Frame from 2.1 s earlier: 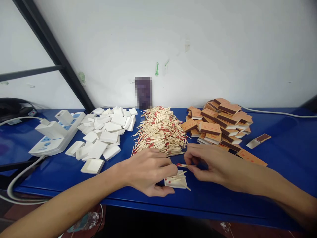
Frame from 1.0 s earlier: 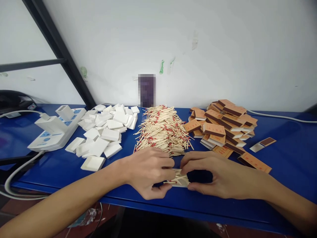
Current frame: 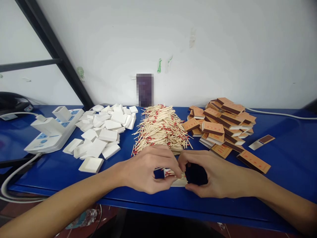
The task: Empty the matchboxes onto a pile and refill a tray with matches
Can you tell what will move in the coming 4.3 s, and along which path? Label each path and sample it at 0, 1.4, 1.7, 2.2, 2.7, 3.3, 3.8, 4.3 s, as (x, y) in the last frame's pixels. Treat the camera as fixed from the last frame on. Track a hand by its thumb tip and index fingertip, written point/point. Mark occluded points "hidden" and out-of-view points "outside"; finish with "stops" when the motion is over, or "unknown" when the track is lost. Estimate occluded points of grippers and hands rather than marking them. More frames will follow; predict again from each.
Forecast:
white matchbox tray: (178, 180) (179, 170) (178, 172) (178, 171) (179, 172) (178, 168) (177, 169) (178, 171)
red-tipped match: hidden hidden hidden (188, 208) (188, 208) (180, 206) (180, 198) hidden
left hand: (175, 176)/(180, 182) (164, 160)/(157, 162) (162, 158)/(157, 160) (161, 161)/(156, 162) (175, 183)/(169, 173) (173, 176)/(167, 175) (172, 171)/(171, 174) (175, 167)/(170, 168)
right hand: (189, 186)/(187, 176) (194, 175)/(187, 175) (192, 175)/(187, 177) (191, 178)/(185, 176) (201, 202)/(191, 198) (186, 196)/(192, 203) (190, 188)/(192, 196) (190, 172)/(189, 176)

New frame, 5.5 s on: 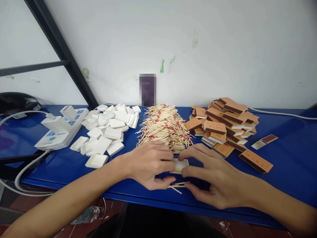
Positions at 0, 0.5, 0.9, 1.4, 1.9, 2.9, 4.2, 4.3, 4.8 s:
white matchbox tray: (179, 166) (179, 166) (179, 166) (180, 168) (178, 167) (177, 184) stops
few red-tipped matches: (174, 188) (171, 193) (168, 185) hidden hidden hidden hidden hidden hidden
few red-tipped matches: (181, 184) (180, 189) (182, 187) (188, 151) hidden hidden hidden hidden hidden
left hand: (175, 179)/(168, 173) (159, 187)/(161, 190) (153, 180)/(156, 183) (172, 168)/(174, 164) (151, 150)/(155, 152) (162, 166)/(155, 167) (160, 152)/(157, 155) (161, 153)/(158, 155) (167, 166)/(167, 158)
right hand: (188, 180)/(183, 178) (190, 184)/(186, 189) (192, 184)/(189, 186) (191, 153)/(193, 155) (182, 168)/(182, 169) (182, 191)/(175, 180) (175, 162)/(166, 162) (176, 162)/(169, 164) (185, 164)/(183, 167)

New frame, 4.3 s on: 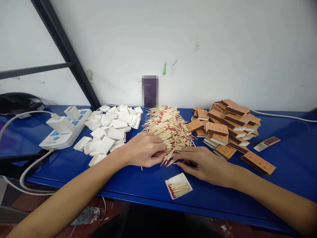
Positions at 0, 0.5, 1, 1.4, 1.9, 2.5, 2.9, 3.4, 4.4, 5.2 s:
bundle of aligned red-tipped matches: hidden (181, 165) (183, 164) (186, 165) (185, 165) (187, 164) (186, 165) (187, 165) (191, 167) (191, 167)
left hand: (163, 153)/(160, 155) (170, 167)/(170, 159) (168, 160)/(171, 158) (169, 158)/(171, 159) (168, 165)/(174, 168) (167, 163)/(174, 164) (167, 170)/(176, 171) (168, 163)/(173, 162) (170, 159)/(170, 158) (167, 159)/(168, 158)
right hand: (178, 163)/(171, 164) (187, 164)/(185, 168) (187, 164)/(184, 164) (190, 165)/(188, 168) (190, 162)/(190, 167) (190, 166)/(189, 167) (191, 164)/(188, 165) (190, 166)/(190, 167) (181, 159)/(176, 160) (186, 154)/(184, 156)

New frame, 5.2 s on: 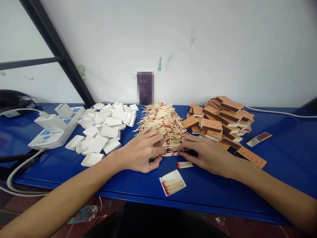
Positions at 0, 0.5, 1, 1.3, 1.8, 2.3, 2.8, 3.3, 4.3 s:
bundle of aligned red-tipped matches: (185, 165) (185, 165) (185, 165) (185, 165) (185, 165) (185, 165) (185, 165) (185, 165) (186, 174)
left hand: (162, 156)/(163, 155) (165, 153)/(162, 154) (167, 154)/(165, 155) (169, 158)/(166, 158) (168, 163)/(167, 161) (167, 162)/(164, 160) (168, 162)/(167, 161) (170, 162)/(167, 161) (175, 160)/(173, 159)
right hand: (181, 151)/(179, 154) (181, 152)/(180, 155) (188, 149)/(187, 152) (192, 149)/(191, 153) (190, 154)/(191, 160) (188, 155)/(193, 159) (188, 155)/(192, 159) (196, 157)/(190, 157) (185, 165)/(185, 158)

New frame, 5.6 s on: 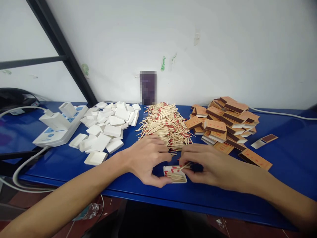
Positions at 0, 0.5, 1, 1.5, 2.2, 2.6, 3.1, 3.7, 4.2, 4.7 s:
bundle of aligned red-tipped matches: (181, 169) (175, 174) (175, 174) (175, 174) hidden hidden hidden hidden hidden hidden
red-tipped match: hidden hidden hidden hidden (181, 159) (183, 159) (177, 173) hidden hidden hidden
left hand: (171, 180)/(165, 165) (172, 187)/(163, 168) (172, 185)/(162, 169) (171, 183)/(165, 167) (174, 184)/(166, 166) (175, 181)/(164, 165) (164, 149)/(159, 150) (160, 144)/(156, 148) (161, 149)/(158, 151) (163, 163)/(159, 162)
right hand: (184, 167)/(185, 171) (182, 176)/(176, 176) (182, 171)/(182, 175) (187, 171)/(183, 178) (186, 164)/(187, 168) (190, 159)/(191, 161) (185, 171)/(187, 173) (176, 157)/(163, 155) (174, 157)/(170, 159) (177, 158)/(174, 159)

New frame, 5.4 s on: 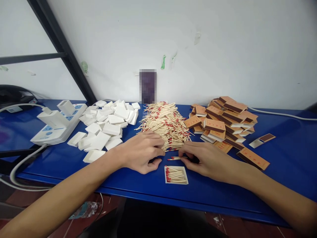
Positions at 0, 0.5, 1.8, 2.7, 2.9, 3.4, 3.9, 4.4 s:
left hand: (159, 159)/(159, 158) (160, 159)/(160, 157) (163, 161)/(162, 157) (163, 161)/(176, 161) (163, 162)/(174, 162) (163, 159)/(170, 157) (165, 160)/(165, 159) (170, 160)/(165, 159)
right hand: (184, 157)/(183, 160) (180, 158)/(172, 156) (187, 155)/(179, 155) (188, 155)/(180, 155) (186, 157)/(176, 156) (185, 153)/(179, 154) (181, 154)/(182, 157) (182, 158)/(181, 159)

